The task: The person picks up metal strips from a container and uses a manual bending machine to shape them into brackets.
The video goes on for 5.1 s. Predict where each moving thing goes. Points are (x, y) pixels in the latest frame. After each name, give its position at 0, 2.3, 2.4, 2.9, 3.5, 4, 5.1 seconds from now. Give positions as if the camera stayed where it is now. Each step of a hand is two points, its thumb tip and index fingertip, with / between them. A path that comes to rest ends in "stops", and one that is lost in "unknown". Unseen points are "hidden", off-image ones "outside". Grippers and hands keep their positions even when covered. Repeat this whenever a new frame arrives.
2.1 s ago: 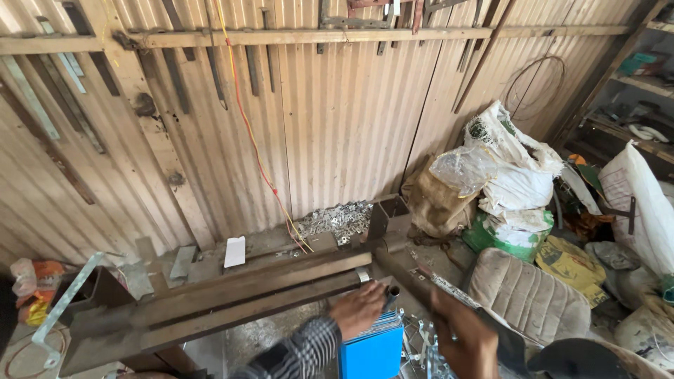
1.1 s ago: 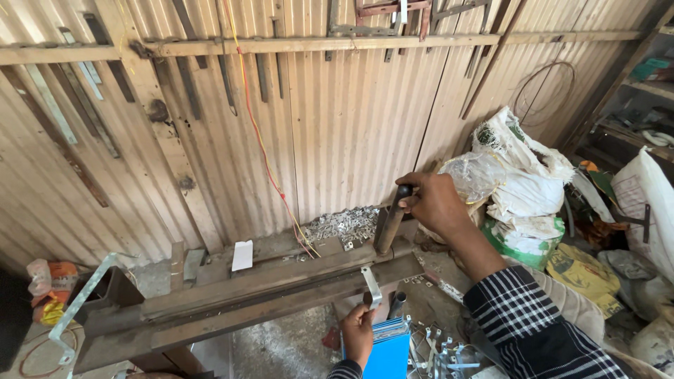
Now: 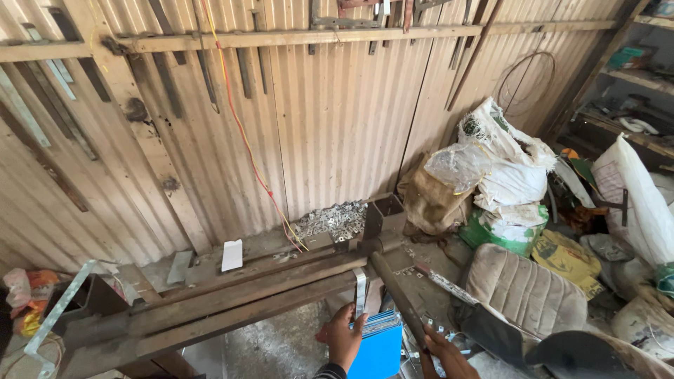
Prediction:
bending machine lever: (404, 310) hidden (383, 212) (377, 214) (377, 209) (377, 212) (390, 239)
bent metal strip: hidden hidden hidden outside (364, 300) (366, 291) (363, 289)
left hand: (364, 316)/(358, 308) outside outside outside (369, 325)/(363, 327) (364, 316)/(362, 318) (360, 306)/(357, 309)

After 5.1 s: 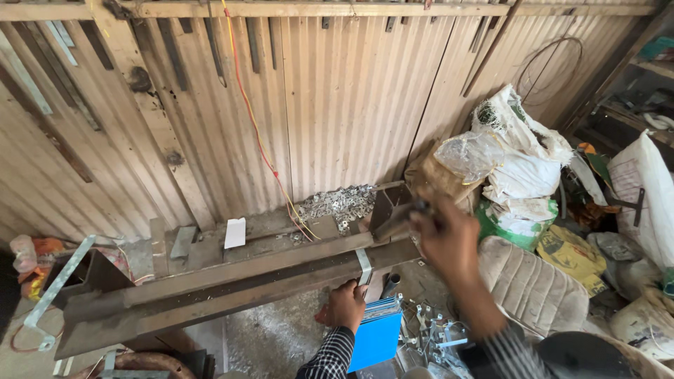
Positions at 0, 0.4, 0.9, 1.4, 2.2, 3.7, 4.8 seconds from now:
bending machine lever: (398, 222) (408, 284) (390, 219) (384, 202) (383, 208) (412, 272) (393, 212)
left hand: (362, 286)/(358, 289) (374, 315)/(373, 309) (380, 295)/(384, 291) (367, 299)/(369, 296) (363, 296)/(361, 272) (373, 288)/(367, 283) (462, 326)/(436, 304)
right hand: (417, 216)/(418, 195) (423, 322)/(438, 315) (405, 212)/(410, 193) (389, 177)/(387, 160) (390, 179)/(385, 161) (425, 301)/(431, 292) (386, 192)/(390, 175)

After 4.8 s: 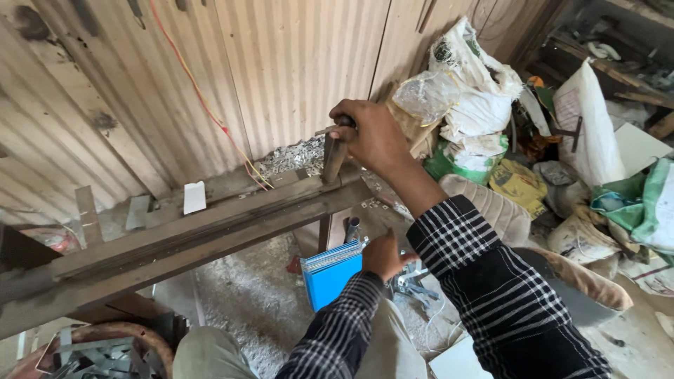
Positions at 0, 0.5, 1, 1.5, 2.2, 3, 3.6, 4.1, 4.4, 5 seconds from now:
bending machine lever: (337, 153) (332, 146) (347, 129) (351, 128) (339, 147) (322, 148) (322, 150) (320, 150) (343, 187) (353, 228)
bent metal strip: hidden hidden hidden hidden (199, 307) (319, 226) stops
left hand: (417, 258)/(393, 241) outside/(156, 378) outside (166, 373)/outside (223, 320)/(218, 307) (315, 260)/(313, 225) (316, 260)/(313, 226) (314, 249)/(318, 239) (315, 251)/(318, 235) (328, 261)/(331, 250)
right hand: (328, 132)/(331, 113) (334, 112)/(326, 98) (339, 80)/(340, 82) (335, 81)/(335, 84) (339, 104)/(336, 93) (318, 111)/(322, 109) (319, 113)/(322, 110) (322, 114)/(323, 110) (350, 174)/(353, 163) (367, 261)/(367, 261)

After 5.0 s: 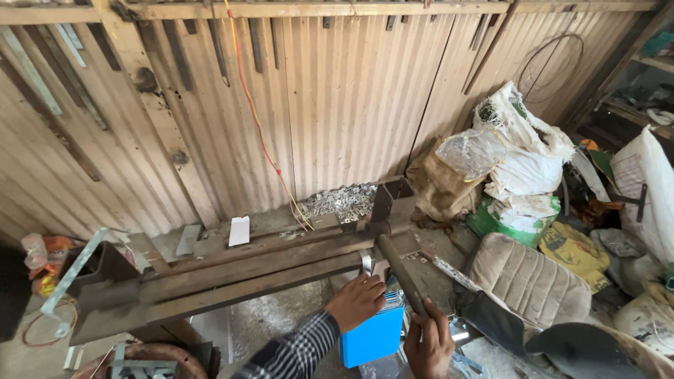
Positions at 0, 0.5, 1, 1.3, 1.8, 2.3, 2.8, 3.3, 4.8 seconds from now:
bending machine lever: (404, 279) (384, 214) (380, 202) (382, 203) (388, 215) (402, 280) (385, 218) (389, 202) (394, 189)
bent metal strip: (368, 267) (395, 288) (377, 274) (366, 274) (364, 268) (367, 283) (369, 285) (462, 322) hidden
left hand: (375, 309)/(378, 299) (387, 279)/(389, 280) (375, 297)/(382, 299) (368, 291)/(374, 291) (366, 284)/(372, 284) (377, 309)/(370, 302) (379, 325)/(374, 329) (462, 340)/(447, 300) outside
right hand: (417, 315)/(417, 315) (394, 201)/(397, 192) (389, 182)/(390, 177) (390, 182)/(390, 177) (399, 200)/(403, 193) (418, 319)/(417, 317) (399, 204)/(396, 192) (396, 177)/(387, 164) (389, 150)/(394, 151)

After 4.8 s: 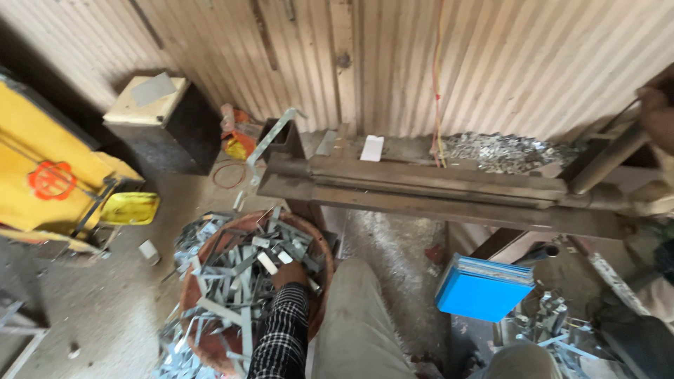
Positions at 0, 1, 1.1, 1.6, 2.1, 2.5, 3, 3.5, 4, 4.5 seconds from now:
bending machine lever: (615, 154) (610, 160) (611, 159) (609, 158) (590, 269) (636, 211) (620, 163) (615, 162) (622, 168) (588, 269)
bent metal strip: hidden (527, 250) (526, 244) (521, 234) (522, 252) (536, 224) (547, 281) (520, 235) (522, 232) (518, 247)
left hand: (300, 269)/(297, 270) (512, 283)/(506, 282) (511, 272)/(507, 271) (507, 258)/(520, 234) (511, 268)/(505, 252) (517, 254)/(519, 254) (559, 284)/(551, 288) (514, 255)/(518, 255) (514, 247)/(519, 249) (516, 259)/(511, 256)
right hand: (638, 99)/(646, 102) (632, 98)/(644, 95) (635, 99)/(647, 98) (632, 99)/(644, 98) (599, 303)/(599, 308) (663, 194)/outside (649, 117)/(661, 111) (648, 117)/(657, 111) (656, 125)/(671, 121) (588, 302)/(597, 304)

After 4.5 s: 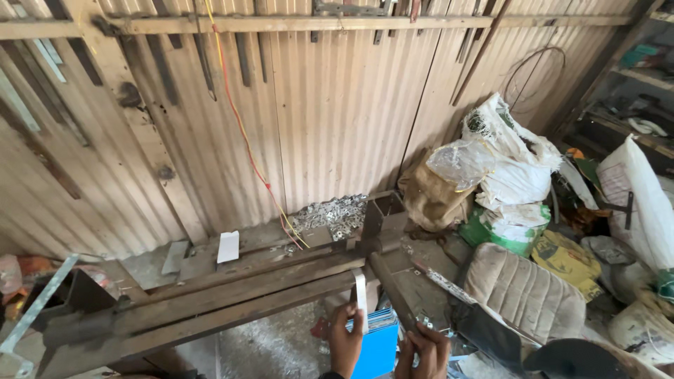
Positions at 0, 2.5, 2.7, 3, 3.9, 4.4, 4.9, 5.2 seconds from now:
bending machine lever: (398, 303) hidden (394, 207) (382, 206) (375, 215) (374, 216) (374, 218) (382, 236)
bent metal strip: hidden outside outside outside (363, 281) (359, 280) stops
left hand: (363, 311)/(359, 309) outside outside outside (361, 303)/(371, 292) (358, 295)/(364, 293) (359, 288)/(356, 287) (360, 288)/(355, 285)

